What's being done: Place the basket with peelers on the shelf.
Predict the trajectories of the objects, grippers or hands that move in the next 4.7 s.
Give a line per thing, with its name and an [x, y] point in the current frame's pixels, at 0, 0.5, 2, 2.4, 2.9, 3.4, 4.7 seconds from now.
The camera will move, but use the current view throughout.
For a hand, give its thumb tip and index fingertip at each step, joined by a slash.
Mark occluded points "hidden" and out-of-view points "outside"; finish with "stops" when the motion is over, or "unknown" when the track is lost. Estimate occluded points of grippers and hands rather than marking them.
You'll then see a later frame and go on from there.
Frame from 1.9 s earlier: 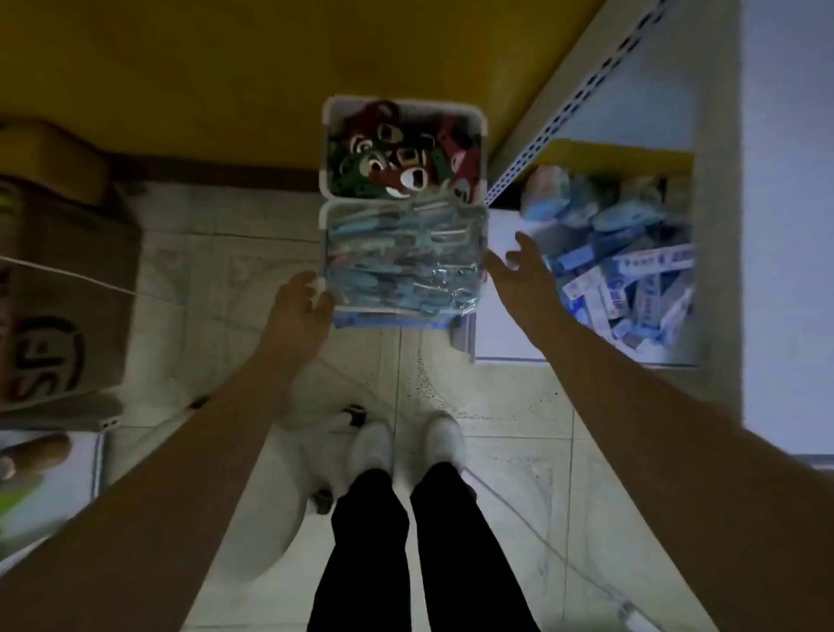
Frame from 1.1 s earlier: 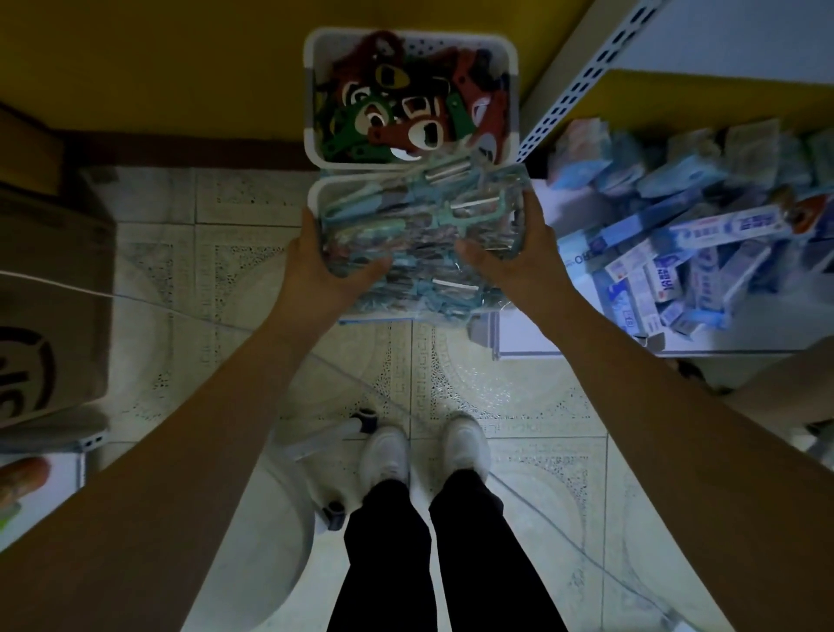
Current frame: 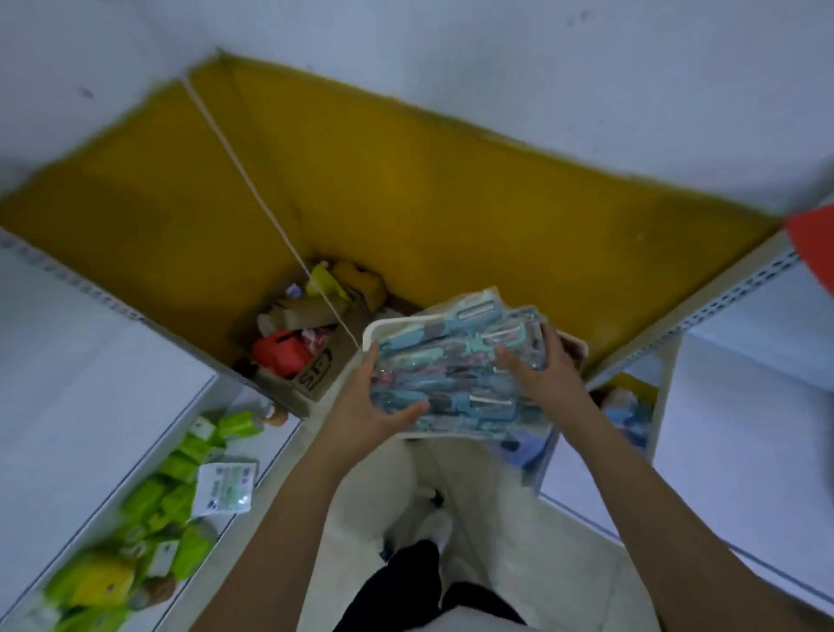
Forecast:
white basket of wrapped blue peelers: [456, 373] [190, 555] hidden hidden hidden hidden hidden
left hand: [428, 395]/[376, 336] [161, 623]/[60, 560] unknown
right hand: [496, 341]/[544, 313] [193, 485]/[272, 376] unknown

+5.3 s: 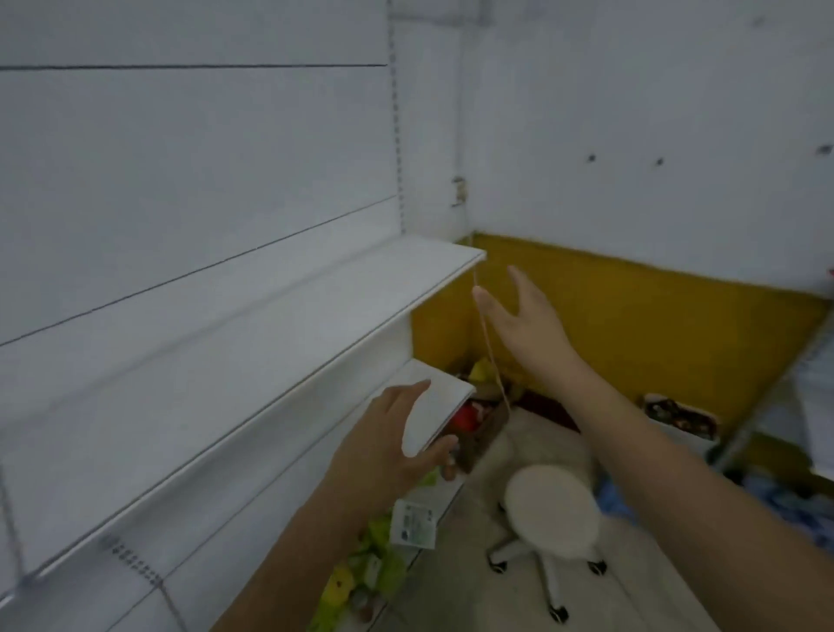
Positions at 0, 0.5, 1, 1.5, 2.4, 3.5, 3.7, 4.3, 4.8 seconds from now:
white basket of colorful peelers: [680, 424] [680, 424] [680, 424] [680, 424] [679, 418] [671, 413] [669, 398] [673, 345] [661, 369]
left hand: [456, 433]/[432, 374] [721, 427]/[693, 386] [716, 357]/[693, 341] [709, 362]/[684, 351] [663, 414]/[644, 401] [666, 407]/[648, 404] [665, 391]/[644, 389] [666, 342]/[638, 332] [664, 371]/[640, 363]
right hand: [476, 283]/[509, 258] [800, 328]/outside [801, 320]/[826, 318] [771, 328]/[776, 338] [707, 419]/[716, 426] [693, 399]/[699, 405] [691, 380]/[696, 387] [703, 316]/[707, 322] [681, 333]/[681, 335]

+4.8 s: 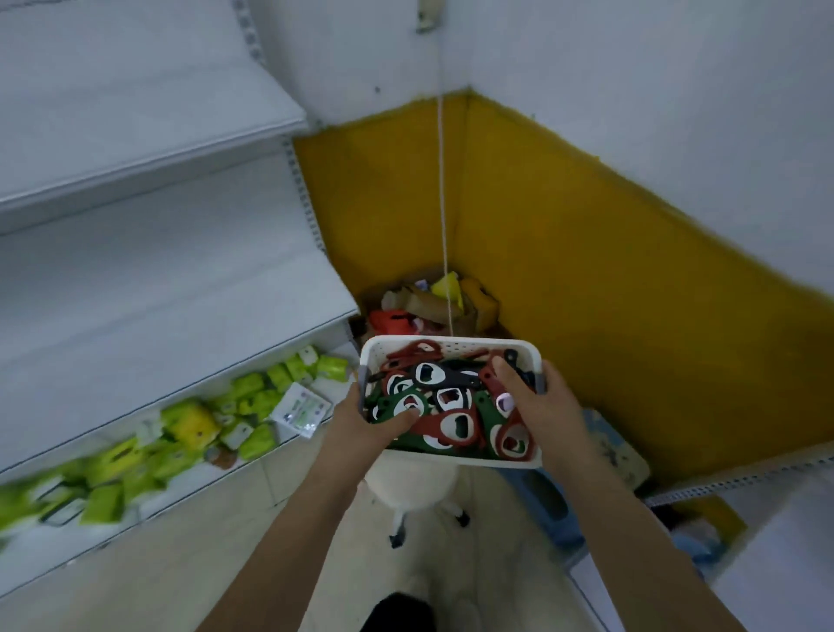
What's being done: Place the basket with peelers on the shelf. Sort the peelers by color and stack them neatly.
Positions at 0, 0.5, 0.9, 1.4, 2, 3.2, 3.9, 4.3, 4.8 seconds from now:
white basket of colorful peelers: [450, 400] [23, 462] outside outside outside outside outside outside outside
left hand: [419, 412]/[393, 383] outside outside unknown
right hand: [496, 361]/[513, 360] outside/[94, 374] outside unknown

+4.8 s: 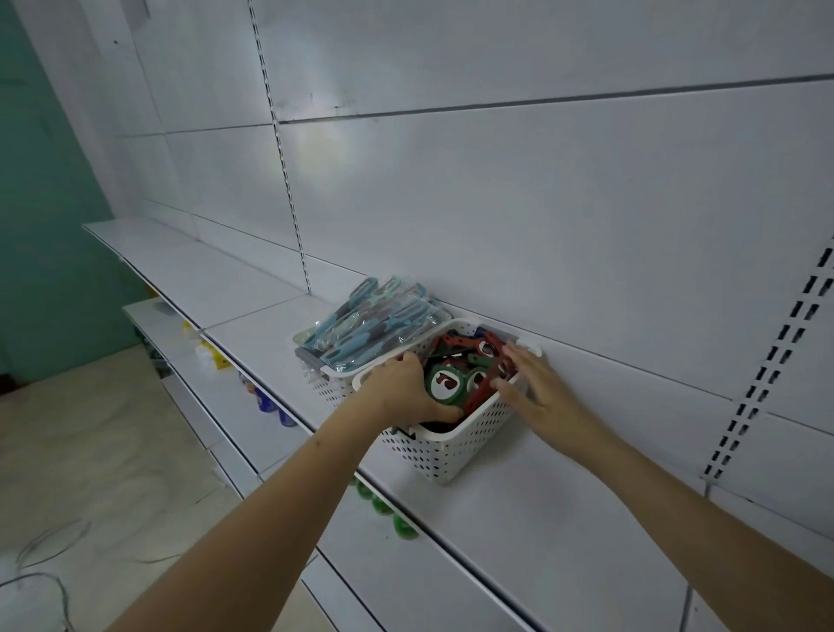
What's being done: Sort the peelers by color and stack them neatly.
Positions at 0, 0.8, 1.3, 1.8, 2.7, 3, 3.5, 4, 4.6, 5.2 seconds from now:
green peeler: hidden hidden [418, 333] [427, 291] [763, 494] [809, 535] [743, 498] [805, 535] [762, 514] [782, 548]
green peeler: hidden hidden [438, 347] [443, 302] [825, 531] outside outside outside [765, 511] [782, 545]
green peeler: hidden hidden hidden hidden outside outside outside outside outside [778, 544]
green peeler: hidden hidden [446, 315] [454, 266] [811, 459] outside outside outside outside outside
left hand: [466, 414]/[416, 373] [440, 403]/[417, 353] [414, 358]/[413, 351] [417, 312]/[418, 305] [820, 550]/[803, 531] outside [760, 490]/[758, 496] outside [780, 515]/[802, 512] [826, 558]/outside
right hand: [495, 378]/[500, 344] [504, 442]/[523, 398] [507, 442]/[523, 399] [543, 454]/[560, 415] outside outside outside outside outside outside

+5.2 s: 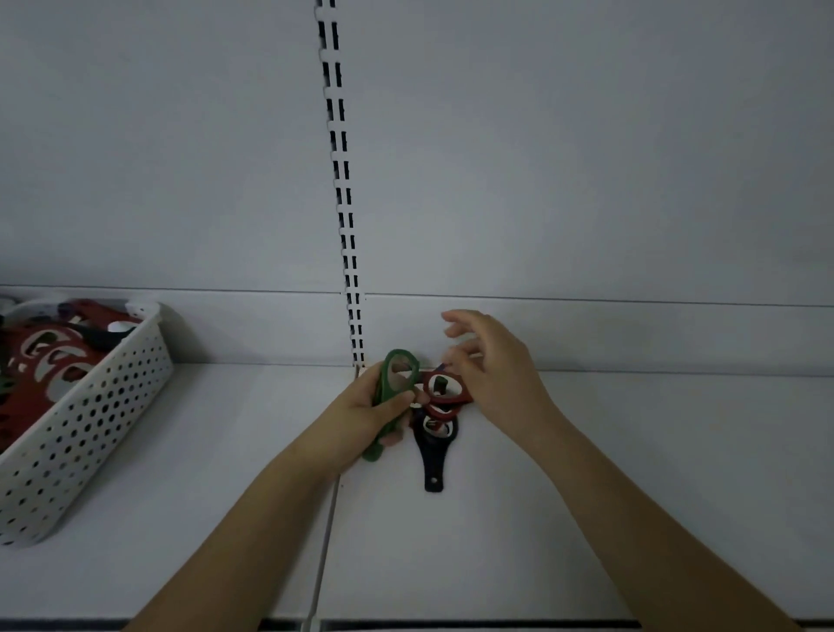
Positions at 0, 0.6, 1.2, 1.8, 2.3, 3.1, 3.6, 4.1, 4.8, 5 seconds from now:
green peeler: [391, 397] [363, 396] [376, 392] [370, 406] [370, 389] [388, 385] [725, 391] outside outside outside
green peeler: [392, 395] [364, 394] [380, 390] [377, 403] [372, 388] [389, 383] [725, 389] outside outside outside
green peeler: [394, 394] [365, 393] [383, 389] [382, 402] [374, 387] [391, 382] [725, 388] outside outside outside
green peeler: [482, 391] [476, 387] [479, 385] [397, 397] [377, 387] [394, 381] [728, 386] outside outside outside
left hand: [413, 390]/[420, 376] [386, 383]/[390, 357] [396, 370]/[392, 344] [378, 354]/[418, 379] [373, 350]/[372, 351] [364, 339]/[394, 346] [505, 417]/[496, 378] [709, 426]/[697, 382] [729, 417]/[703, 387] [692, 389]/[703, 371]
right hand: [453, 345]/[443, 320] [483, 402]/[481, 371] [498, 376]/[508, 370] [414, 362]/[402, 356] [384, 401]/[411, 408] [394, 414]/[421, 406] [721, 422]/[758, 430] outside outside [818, 390]/[811, 373]

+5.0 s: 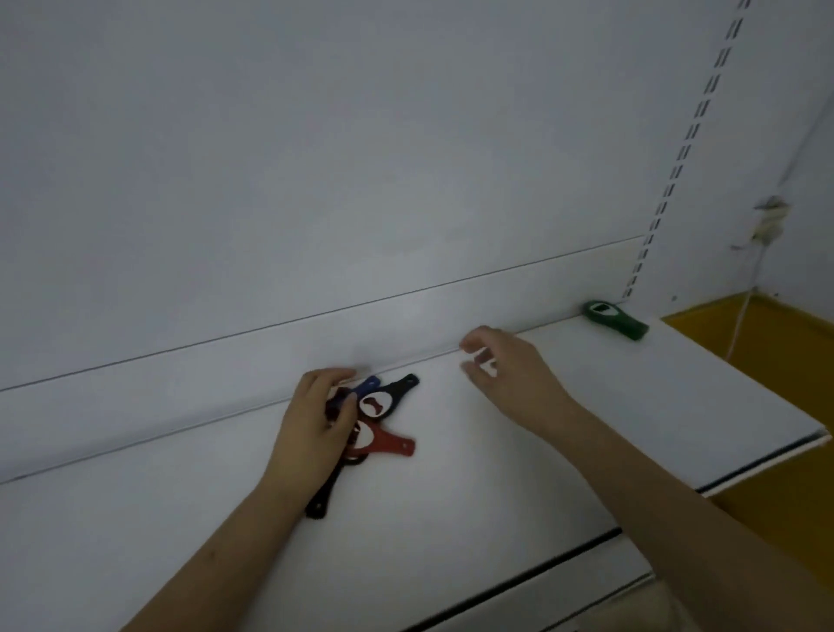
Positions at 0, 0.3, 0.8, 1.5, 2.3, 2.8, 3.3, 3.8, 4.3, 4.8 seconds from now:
black peeler: [325, 490] [314, 492] [289, 459] [261, 426] [237, 419] [232, 421] [260, 424] [270, 438] [266, 429] [408, 371]
black peeler: [387, 397] [379, 397] [398, 379] [301, 394] [268, 400] [252, 397] [279, 411] [271, 434] [268, 427] [411, 371]
black peeler: hidden hidden [329, 454] [329, 454] [338, 446] [318, 429] [294, 394] [274, 429] [272, 424] [415, 371]
left hand: [353, 398]/[358, 376] [362, 460]/[342, 391] [288, 476]/[267, 464] [256, 425]/[288, 418] [250, 434]/[265, 425] [258, 431]/[268, 424] [270, 432]/[295, 419] [285, 442]/[289, 441] [281, 441]/[286, 399] [375, 431]/[373, 373]
right hand: [463, 363]/[461, 346] [377, 411]/[384, 386] [390, 382]/[396, 382] [294, 381]/[303, 391] [348, 456]/[334, 427] [306, 425]/[306, 411] [301, 372]/[302, 376] [284, 392]/[279, 389] [241, 417]/[259, 374] [396, 370]/[411, 336]

